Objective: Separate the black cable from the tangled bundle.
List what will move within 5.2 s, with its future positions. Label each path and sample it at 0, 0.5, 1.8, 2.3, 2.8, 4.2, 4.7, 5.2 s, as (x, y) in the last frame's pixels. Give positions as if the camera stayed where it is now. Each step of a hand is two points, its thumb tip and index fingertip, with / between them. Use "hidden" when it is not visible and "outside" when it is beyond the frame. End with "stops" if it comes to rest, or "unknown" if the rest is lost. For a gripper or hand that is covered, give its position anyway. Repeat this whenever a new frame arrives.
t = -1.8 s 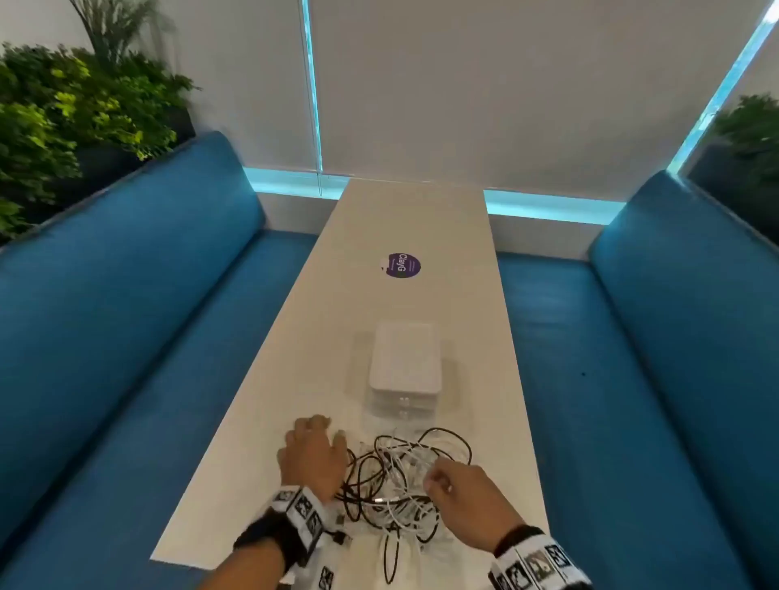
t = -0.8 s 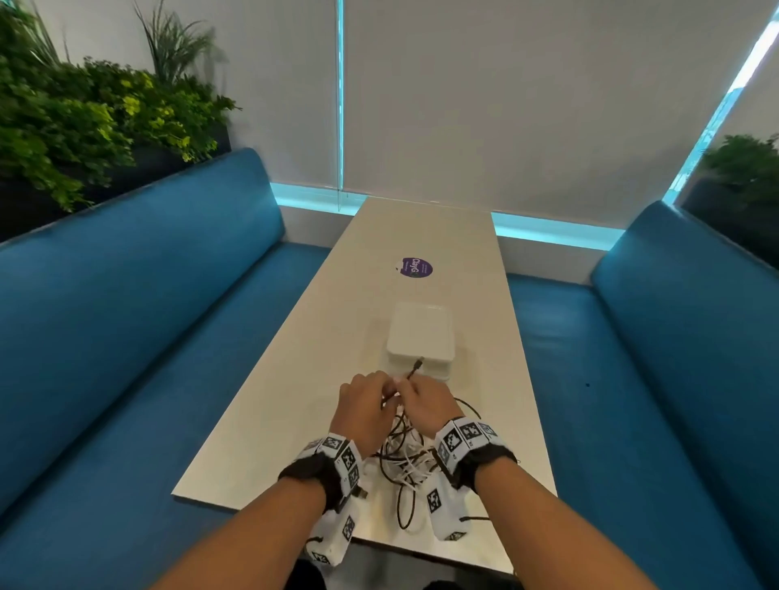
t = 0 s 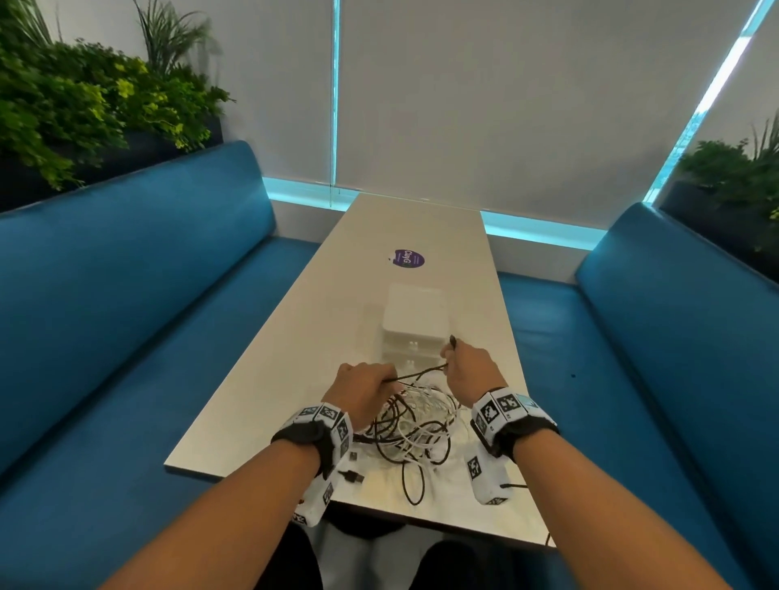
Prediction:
black cable: (420, 373) (417, 367) (417, 384) (413, 390) (412, 393) (440, 378) stops
tangled bundle of black and white cables: (411, 423) (413, 428) (410, 426) (403, 421) (404, 417) (407, 408) (407, 411) (411, 414)
left hand: (399, 378)/(392, 388) (401, 383)/(400, 393) (389, 399)/(393, 392) (411, 449)/(394, 388) (372, 444)/(392, 382) (402, 381)/(411, 388) (416, 385)/(421, 385) (414, 381)/(412, 382)
right hand: (451, 350)/(444, 356) (451, 374)/(432, 365) (433, 393)/(433, 396) (427, 395)/(429, 399) (433, 396)/(432, 401) (456, 380)/(461, 389) (452, 375)/(451, 355) (439, 378)/(447, 392)

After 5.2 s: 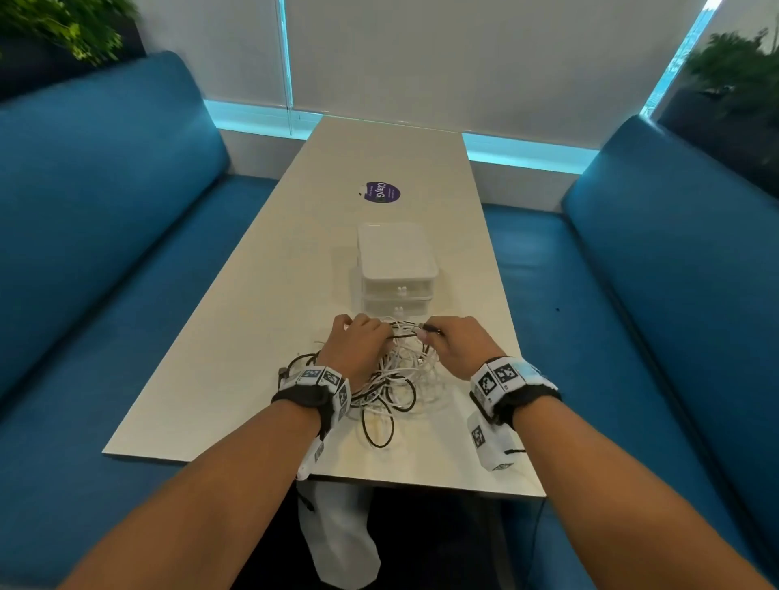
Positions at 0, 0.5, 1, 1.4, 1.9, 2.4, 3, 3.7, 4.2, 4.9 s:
black cable: (414, 332) (415, 326) (369, 364) (373, 357) (389, 347) (381, 350) (388, 350) (394, 349) (402, 349) (429, 341)
tangled bundle of black and white cables: (389, 371) (392, 369) (365, 370) (373, 370) (387, 359) (376, 361) (379, 360) (390, 358) (385, 353) (396, 365)
left hand: (392, 335)/(390, 335) (380, 347)/(402, 331) (324, 362)/(307, 346) (324, 371)/(313, 360) (349, 387)/(343, 305) (326, 364)/(293, 323) (316, 327)/(310, 331) (331, 353)/(335, 336) (312, 356)/(323, 342) (411, 354)/(414, 350)
right hand: (420, 331)/(429, 346) (412, 330)/(417, 330) (409, 348)/(418, 357) (411, 353)/(424, 363) (426, 356)/(438, 365) (425, 356)/(438, 363) (425, 363)/(438, 369) (425, 366)/(437, 374) (418, 368)/(432, 376) (434, 345)/(437, 357)

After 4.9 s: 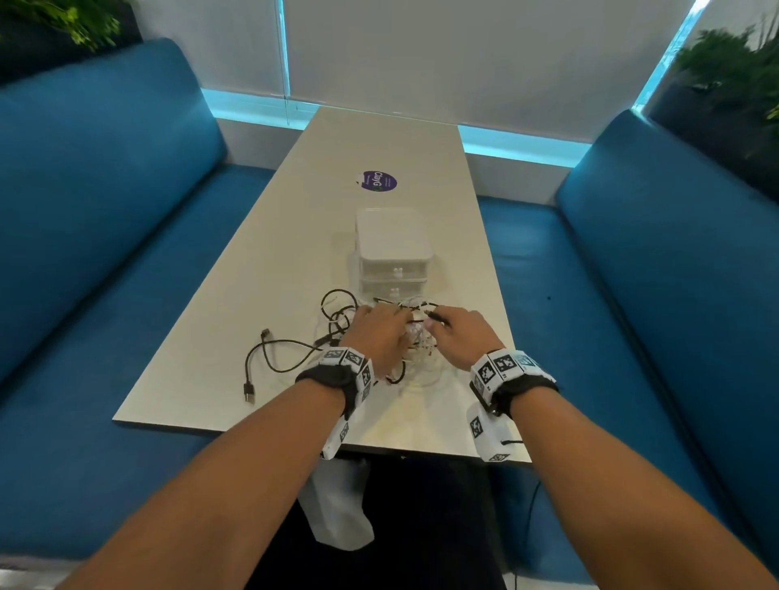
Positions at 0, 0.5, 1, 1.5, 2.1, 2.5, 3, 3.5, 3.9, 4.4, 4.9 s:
black cable: (424, 317) (418, 308) (408, 309) (425, 305) (407, 318) (396, 326) (398, 330) (403, 329) (409, 331) (410, 324) (428, 321)
tangled bundle of black and white cables: (392, 341) (385, 338) (380, 340) (385, 340) (381, 347) (365, 343) (379, 344) (383, 339) (378, 333) (379, 340) (376, 346)
left hand: (407, 330)/(409, 327) (378, 332)/(394, 324) (385, 321)/(387, 316) (362, 324)/(397, 299) (393, 311)/(393, 274) (325, 398)/(305, 373) (330, 347)/(337, 337) (342, 291)/(353, 290) (326, 301)/(327, 308) (355, 274)/(364, 268) (395, 328)/(397, 324)
right hand: (428, 321)/(431, 333) (419, 306)/(422, 290) (406, 313)/(412, 315) (446, 302)/(450, 304) (414, 319)/(422, 320) (417, 322)/(424, 321) (424, 330)/(430, 330) (426, 336)/(428, 337) (431, 339)/(432, 337) (420, 329)/(423, 329) (446, 319)/(448, 324)

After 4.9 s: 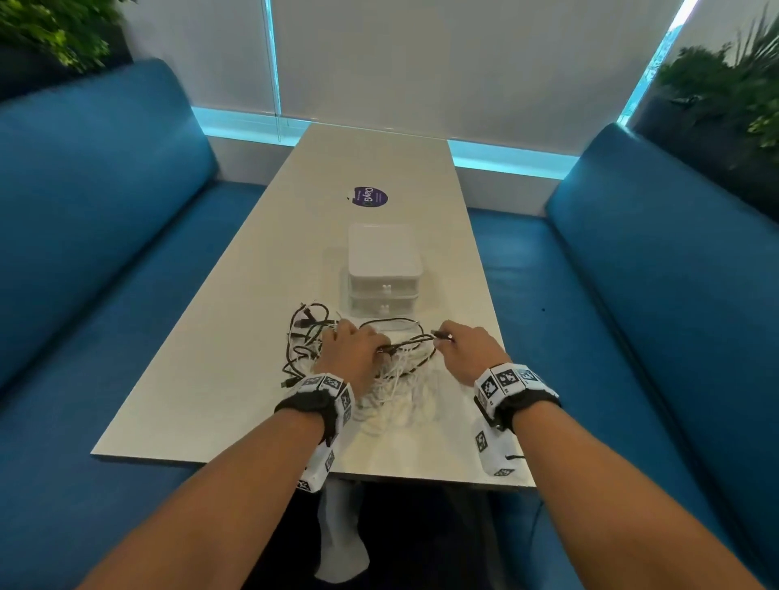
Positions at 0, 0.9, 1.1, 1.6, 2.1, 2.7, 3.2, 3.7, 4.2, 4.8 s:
black cable: (420, 341) (441, 341) (460, 347) (443, 336) (453, 309) (447, 335) (477, 347) (478, 346) (482, 346) (491, 351)
tangled bundle of black and white cables: (368, 367) (361, 374) (364, 377) (356, 375) (358, 384) (352, 378) (355, 386) (360, 386) (361, 387) (357, 378)
left hand: (387, 348)/(388, 344) (363, 354)/(370, 355) (363, 358)/(373, 357) (357, 348)/(360, 354) (364, 357)/(379, 350) (349, 352)/(358, 355) (358, 356)/(365, 359) (357, 350)/(373, 347) (367, 355)/(375, 347) (357, 357)/(375, 336)
right hand: (438, 338)/(440, 343) (450, 336)/(457, 341) (407, 335)/(405, 324) (454, 333)/(458, 338) (386, 340)/(377, 310) (454, 332)/(456, 339) (386, 342)/(393, 346) (381, 346)/(391, 352) (394, 342)/(402, 347) (447, 341)/(452, 350)

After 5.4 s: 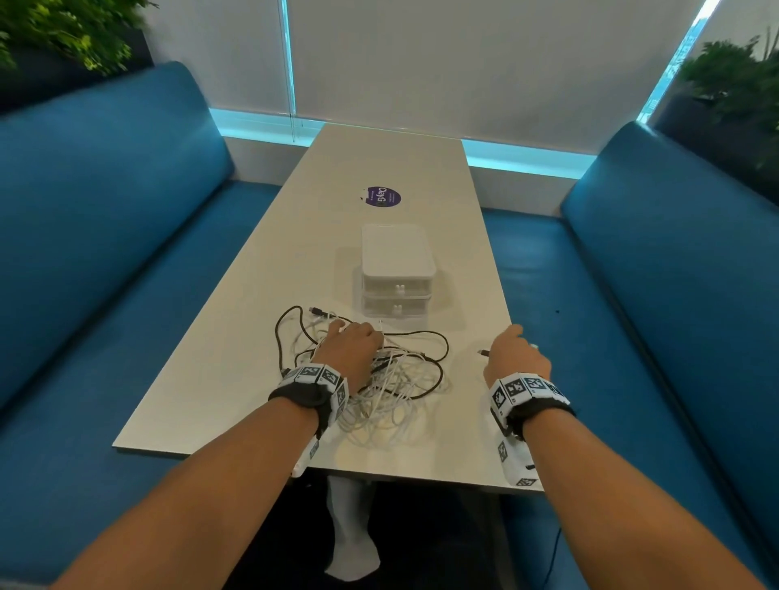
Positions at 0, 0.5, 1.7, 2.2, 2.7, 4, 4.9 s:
black cable: (486, 353) (431, 336) (427, 324) (420, 321) (456, 334) (399, 342) (401, 348)
white cable: hidden hidden hidden hidden (438, 353) (471, 356) (481, 345)
left hand: (359, 358)/(379, 341) (369, 362)/(387, 343) (416, 341)/(415, 341) (401, 364)/(404, 361) (374, 358)/(386, 353) (372, 359)/(383, 352) (383, 362)/(387, 359)
right hand: (502, 362)/(513, 340) (432, 340)/(431, 345) (422, 327)/(423, 339) (418, 325)/(419, 345) (462, 339)/(469, 344) (400, 349)/(401, 362) (402, 350)/(407, 360)

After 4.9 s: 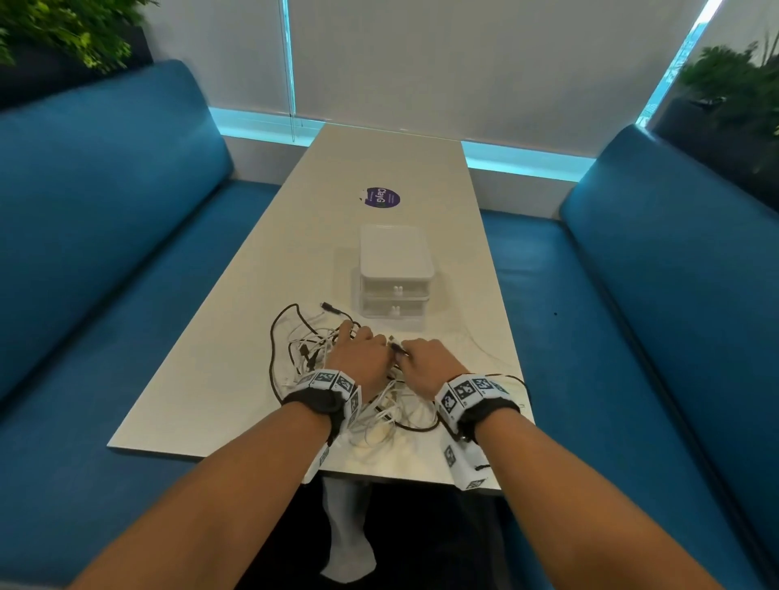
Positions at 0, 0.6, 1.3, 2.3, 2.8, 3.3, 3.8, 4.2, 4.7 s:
black cable: (399, 349) (461, 342) (416, 345) (409, 329) (476, 326) (436, 354) (428, 337) (420, 340) (425, 327)
white cable: (478, 347) (531, 376) (501, 345) (512, 350) (465, 339) (518, 331) stops
left hand: (381, 363)/(385, 360) (380, 362)/(384, 365) (391, 359)/(387, 358) (383, 366)/(390, 344) (360, 359)/(361, 339) (358, 361)/(369, 341) (375, 336)/(366, 343) (378, 357)/(372, 357) (392, 341)/(397, 348)
right hand: (400, 351)/(405, 362) (471, 349)/(471, 355) (417, 351)/(413, 362) (410, 334)/(414, 341) (489, 342)/(484, 345) (451, 363)/(448, 364) (435, 346)/(437, 353) (427, 347)/(429, 357) (426, 335)/(425, 350)

